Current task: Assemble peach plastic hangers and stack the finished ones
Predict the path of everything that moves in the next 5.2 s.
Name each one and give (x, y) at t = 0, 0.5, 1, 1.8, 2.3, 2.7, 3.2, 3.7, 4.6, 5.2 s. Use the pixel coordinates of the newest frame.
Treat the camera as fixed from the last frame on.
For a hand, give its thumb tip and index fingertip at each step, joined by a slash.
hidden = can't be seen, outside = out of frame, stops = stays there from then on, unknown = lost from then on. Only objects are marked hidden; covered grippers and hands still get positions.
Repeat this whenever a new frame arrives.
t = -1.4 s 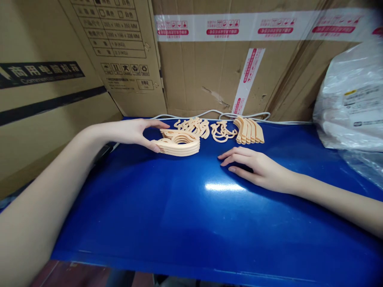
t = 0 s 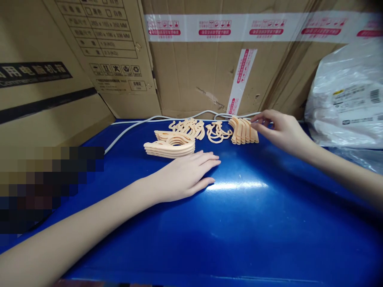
peach hanger arm: hidden hidden (260, 116) (227, 178) (227, 180) (231, 186) stops
peach hanger arm: hidden hidden (262, 113) (228, 173) (227, 174) (232, 180) stops
peach hanger hook: hidden hidden hidden hidden hidden hidden (222, 128) (235, 159) stops
pair of small peach hanger clips: hidden hidden hidden hidden hidden hidden hidden hidden (173, 116) (191, 98)
left hand: (214, 180)/(221, 164) (215, 181)/(221, 169) (214, 181)/(221, 169) (213, 176)/(215, 171) (215, 181)/(220, 176) (218, 188)/(223, 181) (183, 121)/(180, 123) (178, 133)/(168, 133) (177, 130)/(170, 129) (185, 120)/(178, 120)
right hand: (251, 125)/(251, 125) (246, 129)/(253, 126) (260, 118)/(262, 113) (233, 183)/(234, 179) (231, 181)/(235, 173) (228, 132)/(230, 131) (228, 136)/(229, 139) (243, 170)/(243, 173) stops

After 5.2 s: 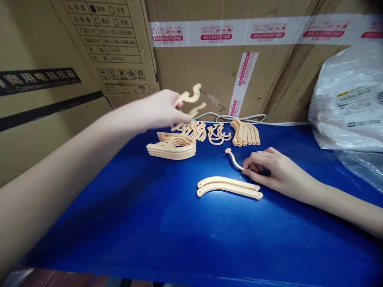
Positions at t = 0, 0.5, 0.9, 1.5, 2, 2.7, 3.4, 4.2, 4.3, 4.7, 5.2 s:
peach hanger arm: (229, 188) (229, 188) (229, 188) (229, 188) (229, 188) (230, 188) (232, 185) (255, 184) (247, 178) (195, 173) (208, 166)
peach hanger hook: (235, 162) (237, 161) (236, 160) (235, 161) (234, 161) (237, 161) (250, 143) (235, 145) stops
pair of small peach hanger clips: (191, 101) (221, 154) (216, 161) (219, 163) (218, 158) (215, 155) stops
left hand: (186, 122)/(179, 123) (213, 155)/(204, 162) (205, 163)/(201, 163) (209, 168)/(204, 170) (207, 167)/(205, 165) (219, 191)/(211, 186) (219, 186)/(214, 185) (227, 177)/(220, 176) (223, 167)/(219, 167) (213, 141)/(210, 164) (218, 185)/(202, 181)
right hand: (244, 171)/(245, 173) (245, 170)/(246, 172) (243, 170)/(243, 170) (242, 169)/(243, 170) (243, 169)/(243, 169) (243, 154)/(235, 155) (235, 149)/(235, 149) (229, 156)/(236, 165) (228, 154)/(235, 165) (229, 157)/(233, 164) (228, 158)/(228, 163)

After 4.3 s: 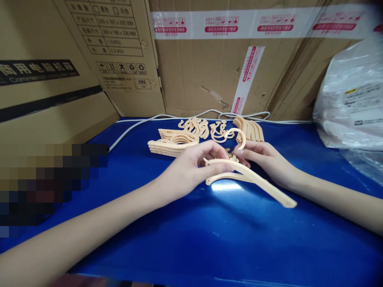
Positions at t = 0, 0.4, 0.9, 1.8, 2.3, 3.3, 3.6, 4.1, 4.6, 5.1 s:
peach hanger arm: (254, 177) (200, 170) (212, 164) (213, 165) (224, 166) (222, 166) (223, 166) (181, 151) stops
left hand: (231, 165)/(226, 164) (220, 137)/(217, 161) (224, 184)/(206, 179) (217, 169)/(210, 177) (229, 173)/(230, 171) (223, 171)/(241, 153) (225, 173)/(241, 160) (223, 171)/(236, 160) (220, 171)/(231, 159) (218, 172)/(230, 162)
right hand: (234, 152)/(241, 162) (235, 155)/(239, 162) (234, 155)/(234, 161) (235, 159)/(234, 157) (238, 154)/(232, 131) (238, 156)/(229, 133) (238, 158)/(229, 134) (236, 158)/(230, 135) (235, 157)/(229, 135) (235, 160)/(229, 137)

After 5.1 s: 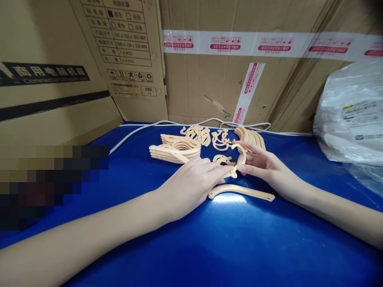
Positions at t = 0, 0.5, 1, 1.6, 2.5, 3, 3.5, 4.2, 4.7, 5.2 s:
peach hanger arm: (182, 158) (183, 160) (185, 163) (183, 162) (174, 165) (206, 198) (197, 201) (196, 201) stops
peach hanger arm: (242, 190) (242, 190) (242, 190) (242, 190) (242, 190) (233, 193) (228, 194) (236, 195) (237, 188) (236, 184)
peach hanger hook: (243, 155) (243, 156) (242, 156) (242, 158) (246, 157) (229, 158) (229, 160) stops
left hand: (220, 181)/(233, 170) (222, 182)/(235, 173) (230, 185)/(243, 174) (223, 184)/(234, 179) (226, 180)/(223, 180) (230, 186)/(223, 190) (232, 183)/(224, 189) (233, 182)/(224, 186) (229, 180)/(229, 186) (230, 180)/(231, 187)
right hand: (238, 168)/(231, 145) (240, 163)/(230, 144) (242, 163)/(230, 146) (237, 165)/(226, 148) (240, 167)/(233, 145) (229, 188)/(226, 178) (231, 190)/(227, 193) (236, 189)/(237, 195) (230, 196)/(239, 198) (230, 191)/(231, 190)

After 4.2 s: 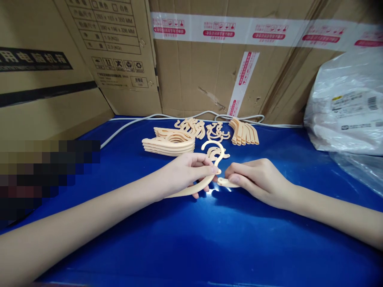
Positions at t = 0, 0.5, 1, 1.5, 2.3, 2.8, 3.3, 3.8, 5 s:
peach hanger arm: (229, 183) (229, 177) (228, 173) (228, 176) (227, 182) (227, 180) (226, 176) (226, 175) (238, 172)
left hand: (225, 171)/(217, 175) (222, 169)/(222, 175) (223, 169)/(223, 176) (224, 170)/(225, 173) (226, 176)/(222, 180) (225, 174)/(219, 176) (222, 169)/(223, 173) (220, 170)/(224, 177) (222, 173)/(224, 178)
right hand: (228, 178)/(230, 184) (223, 185)/(232, 187) (223, 180)/(224, 180) (223, 181)/(225, 179) (224, 186)/(227, 183) (224, 185)/(227, 182) (224, 181)/(231, 184) (224, 180)/(231, 185) (223, 178)/(234, 171)

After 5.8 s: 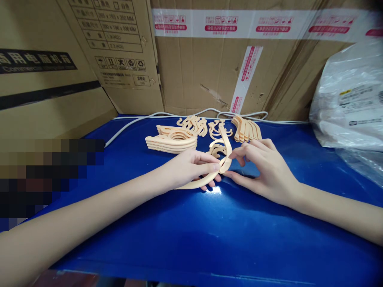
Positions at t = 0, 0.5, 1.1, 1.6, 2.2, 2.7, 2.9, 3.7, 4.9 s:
peach hanger arm: (194, 184) (220, 183) (221, 180) (227, 171) (229, 171) (230, 171) (230, 171) (222, 166) (232, 167)
peach hanger arm: (227, 145) (230, 140) (235, 139) (238, 139) (236, 144) (235, 149) (234, 150) (225, 151) (243, 141)
peach hanger hook: (219, 143) (221, 143) (229, 147) (233, 147) (235, 152) (234, 156) (234, 157) hidden (237, 148)
pair of small peach hanger clips: (218, 150) (218, 150) (218, 150) (218, 150) (218, 151) (210, 155) (211, 156) (214, 157) (211, 155)
left hand: (224, 168)/(227, 172) (234, 177)/(234, 175) (223, 185)/(223, 184) (219, 173)/(215, 170) (226, 184)/(218, 157) (211, 177)/(199, 171) (209, 174)/(202, 165) (207, 166)/(208, 162) (213, 156)/(204, 164)
right hand: (226, 171)/(231, 163) (233, 158)/(232, 161) (242, 155)/(233, 150) (245, 152)/(237, 152) (238, 149)/(235, 139) (236, 151)/(229, 149) (237, 153)/(228, 150) (224, 171)/(225, 168) (227, 172)/(224, 166)

